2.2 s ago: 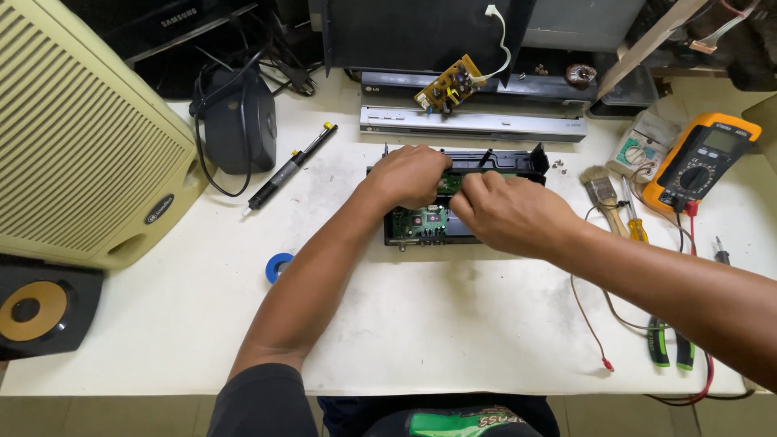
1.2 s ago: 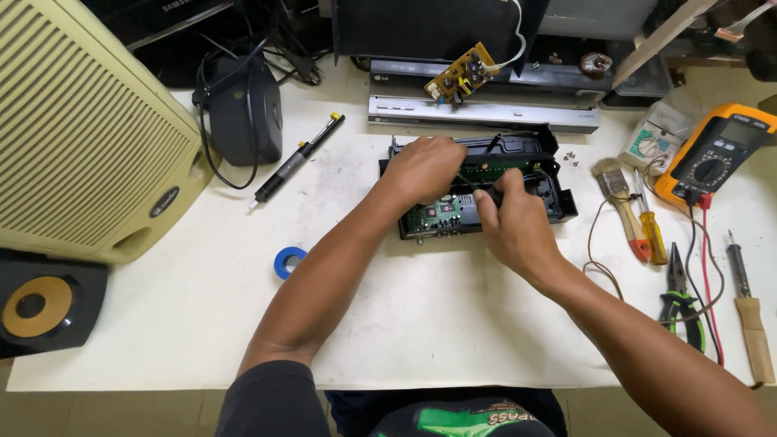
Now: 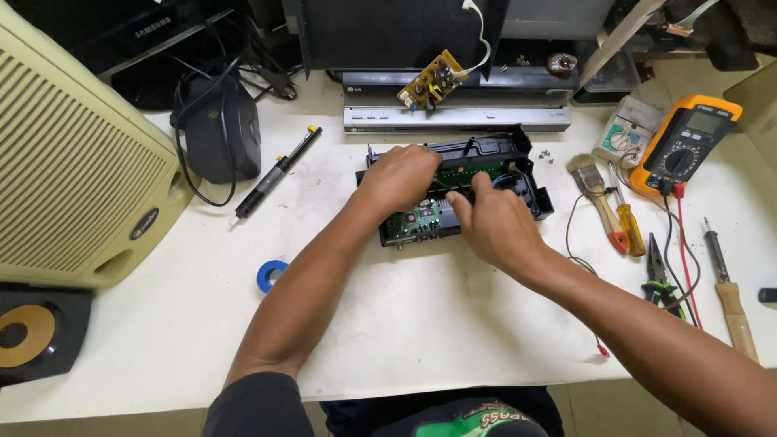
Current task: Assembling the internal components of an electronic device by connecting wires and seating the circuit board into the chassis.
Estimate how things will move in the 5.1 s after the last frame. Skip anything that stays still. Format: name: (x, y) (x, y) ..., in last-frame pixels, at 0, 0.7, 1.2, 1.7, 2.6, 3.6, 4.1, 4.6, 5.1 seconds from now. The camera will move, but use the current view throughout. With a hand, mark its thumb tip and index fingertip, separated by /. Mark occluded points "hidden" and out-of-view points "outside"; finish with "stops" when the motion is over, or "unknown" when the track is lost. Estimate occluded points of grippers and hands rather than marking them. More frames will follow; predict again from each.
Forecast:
black-handled screwdriver: (463, 194) (461, 197) (462, 182) (445, 190) hidden (470, 181) (459, 200) (465, 198) (470, 195)
left hand: (415, 181)/(431, 169) (413, 182)/(427, 173) (414, 180)/(426, 175) (416, 178)/(422, 179) (416, 181)/(419, 185) (416, 180)/(422, 179) (420, 182)/(428, 173) stops
right hand: (452, 196)/(476, 198) (458, 212)/(476, 199) (459, 182)/(468, 190) (445, 192)/(463, 189) (464, 217)/(470, 201) (457, 180)/(478, 182) (455, 212)/(468, 202) (460, 211)/(458, 201) (464, 209)/(477, 185)

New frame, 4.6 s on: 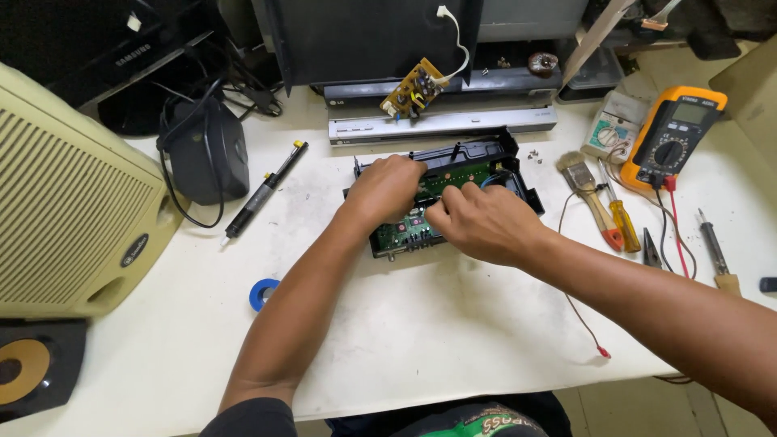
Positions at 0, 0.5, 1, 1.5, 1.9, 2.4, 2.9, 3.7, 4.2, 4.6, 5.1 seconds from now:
right hand: (451, 219)/(449, 209) (455, 217)/(467, 192) (459, 216)/(461, 207) (466, 217)/(463, 204) (449, 219)/(463, 208) (457, 224)/(455, 211) (442, 206)/(469, 196) (447, 215)/(467, 202) (460, 222)/(453, 208) (454, 219)/(465, 213) (459, 220)/(468, 211)

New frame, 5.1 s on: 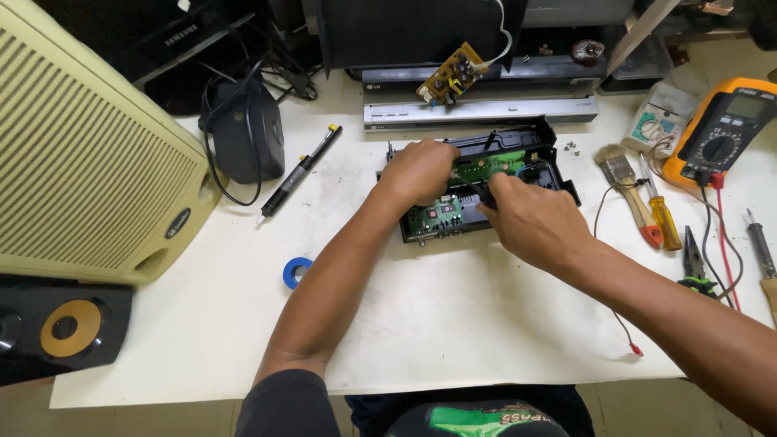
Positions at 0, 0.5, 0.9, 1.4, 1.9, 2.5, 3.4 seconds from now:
black plastic device chassis with green circuit boards: (477, 187) (478, 186) (479, 185) (480, 187) (480, 192) (478, 192) (470, 171)
black-handled screwdriver: (484, 194) (510, 275) stops
left hand: (444, 174)/(448, 167) (450, 163)/(458, 131) (398, 167)/(394, 135) (392, 192)/(387, 158) (389, 189)/(395, 156) (389, 185)/(386, 148) (386, 146)/(376, 117)
right hand: (489, 207)/(499, 198) (521, 290)/(509, 258) (528, 301)/(536, 277) (525, 297)/(536, 273) (543, 300)/(549, 266) (519, 240)/(521, 213) (543, 182)/(546, 166)

